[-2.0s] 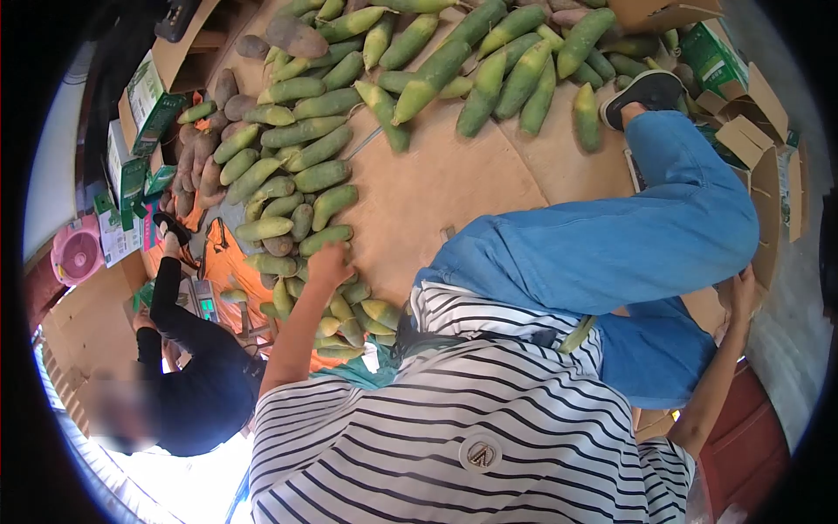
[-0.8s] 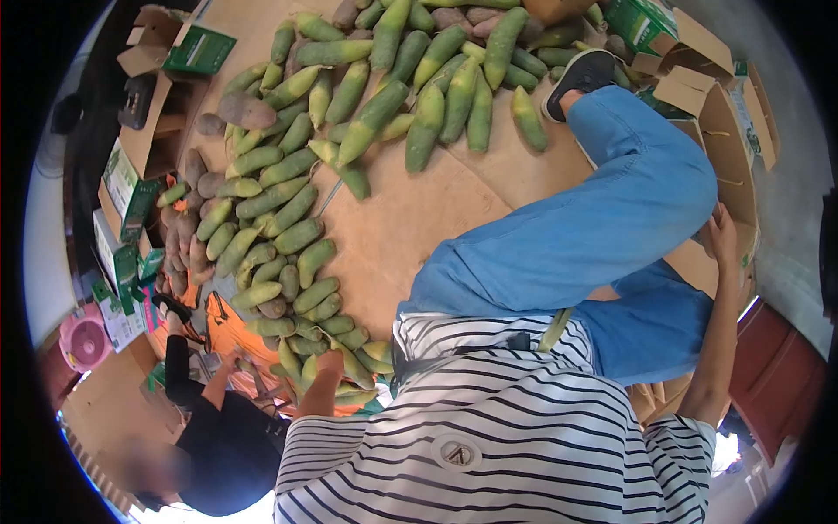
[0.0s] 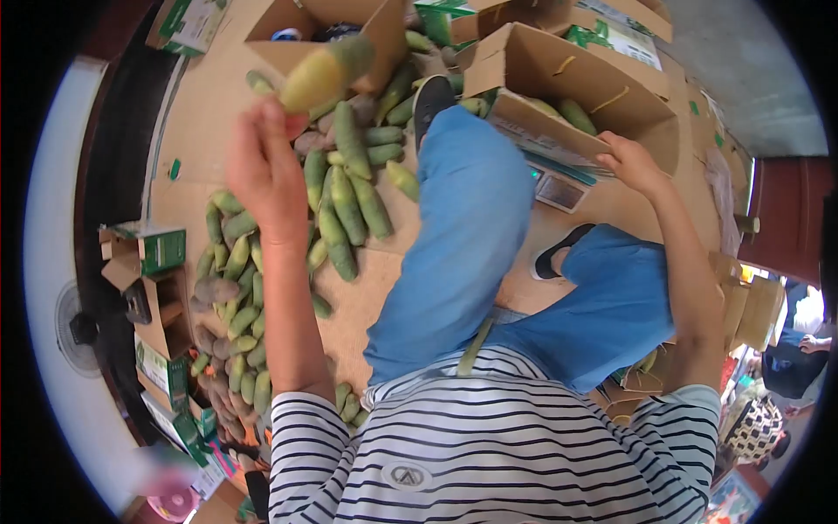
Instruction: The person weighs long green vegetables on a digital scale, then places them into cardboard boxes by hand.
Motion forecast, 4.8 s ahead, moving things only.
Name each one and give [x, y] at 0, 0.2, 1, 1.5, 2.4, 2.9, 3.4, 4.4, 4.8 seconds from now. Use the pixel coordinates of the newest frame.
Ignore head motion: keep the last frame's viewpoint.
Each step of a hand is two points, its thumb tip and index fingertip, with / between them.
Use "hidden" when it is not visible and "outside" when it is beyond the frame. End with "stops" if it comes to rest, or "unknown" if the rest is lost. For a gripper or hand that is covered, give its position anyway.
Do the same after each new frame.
small yellow-green radish: [325, 73] [444, 2] [604, 114] stops
thick green radish: [299, 256] [299, 256] [299, 256] [303, 238] [499, 25] [551, 113] stops
long green radish: [347, 204] [347, 204] [347, 204] [347, 204] [347, 204] [347, 204] [345, 201] [494, 25] [630, 139]
left hand: [274, 109]/[284, 109] outside [311, 267]/[289, 255] [298, 240]/[295, 230] [607, 73]/[590, 20] [355, 211]/[333, 206] [359, 201]/[333, 199] [545, 28]/[522, 8] [632, 186]/[625, 156]
right hand: [601, 157]/[601, 142] [602, 158]/[602, 144] [602, 151]/[604, 143] [602, 147]/[605, 137] [604, 157]/[608, 149] [602, 157]/[605, 147] [618, 135]/[620, 129] [619, 179]/[629, 162] [618, 199]/[615, 184]

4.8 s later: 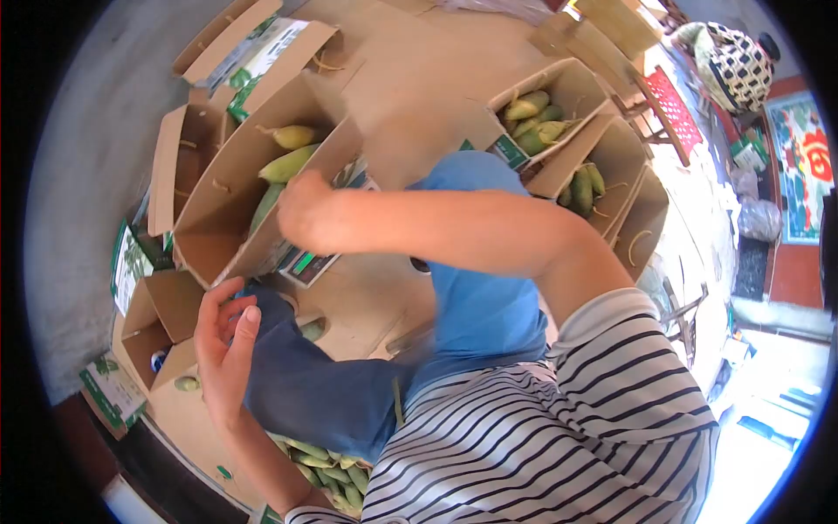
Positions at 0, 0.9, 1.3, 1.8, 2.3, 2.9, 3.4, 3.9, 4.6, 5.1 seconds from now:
cardboard box with yellow handles: [262, 183] [262, 183] [262, 183] [269, 180] [263, 183] [387, 70] [488, 65] [486, 48] [465, 70] [465, 70]
cardboard box with yellow handles: [187, 164] [187, 164] [187, 164] [187, 164] [187, 164] [187, 164] [187, 164] [187, 164] [190, 178] [197, 181]
left hand: [249, 307]/[236, 280] [245, 240]/[233, 228] [189, 250]/[176, 250] [201, 254]/[198, 275] [202, 251]/[204, 265] [296, 95]/[295, 106] [459, 97]/[447, 103] [335, 270]/[319, 260] [279, 304]/[273, 295] [262, 343]/[256, 333]
right hand: [321, 234]/[311, 226] [325, 244]/[311, 231] [319, 135]/[318, 127] [335, 116]/[355, 114] [341, 107]/[353, 104] [477, 13]/[485, 17] [546, 41]/[548, 44] [429, 81]/[434, 80] [186, 221]/[195, 214] [169, 224]/[171, 221]

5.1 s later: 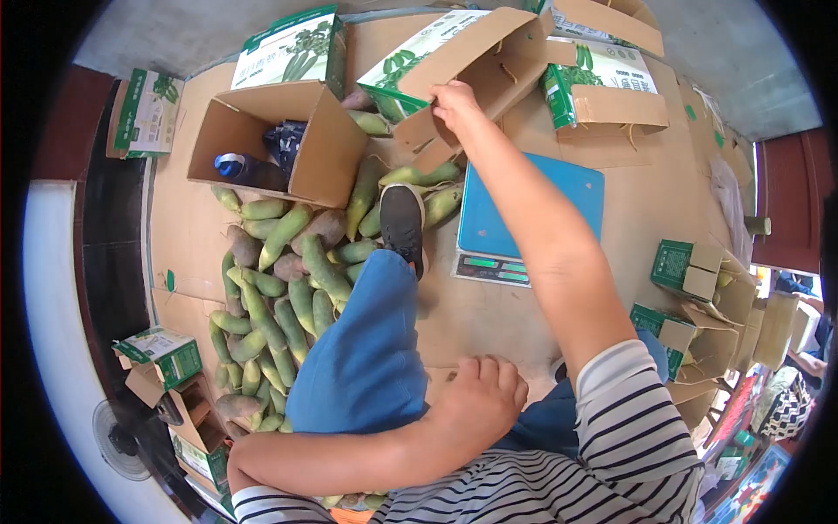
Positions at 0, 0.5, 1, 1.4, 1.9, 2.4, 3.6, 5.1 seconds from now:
cardboard box with yellow handles: [465, 76] [521, 91] [566, 206] [562, 194] [566, 209] [566, 209] [581, 213] [564, 202]
left hand: [495, 398]/[498, 383] [519, 386]/[524, 373] [546, 374]/[551, 358] [549, 365]/[557, 344] [551, 354]/[557, 334] [559, 359]/[563, 346] [633, 441]/[649, 421] [358, 359]/[381, 346]
right hand: [422, 86]/[425, 85] [658, 173]/[641, 152] [648, 291]/[643, 272] [633, 270]/[628, 248] [658, 285]/[661, 248] unknown

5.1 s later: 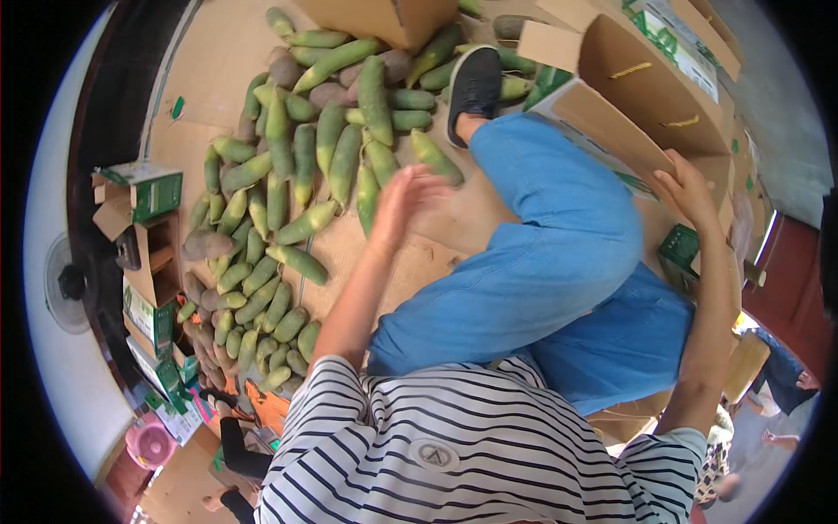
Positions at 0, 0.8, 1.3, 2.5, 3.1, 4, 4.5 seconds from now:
long green radish: [369, 200] [438, 138] [659, 131] stops
curved green radish: [375, 98] [375, 98] [375, 98] [429, 99] hidden hidden hidden
long green radish: [382, 162] [382, 162] [382, 162] [382, 162] [382, 162] [415, 184] [666, 95]
left hand: [408, 169]/[432, 170] [434, 202]/[417, 172] [663, 132]/[667, 95] [443, 132]/[434, 125] [536, 122]/[528, 100] [420, 208]/[416, 205] [647, 129]/[675, 79]

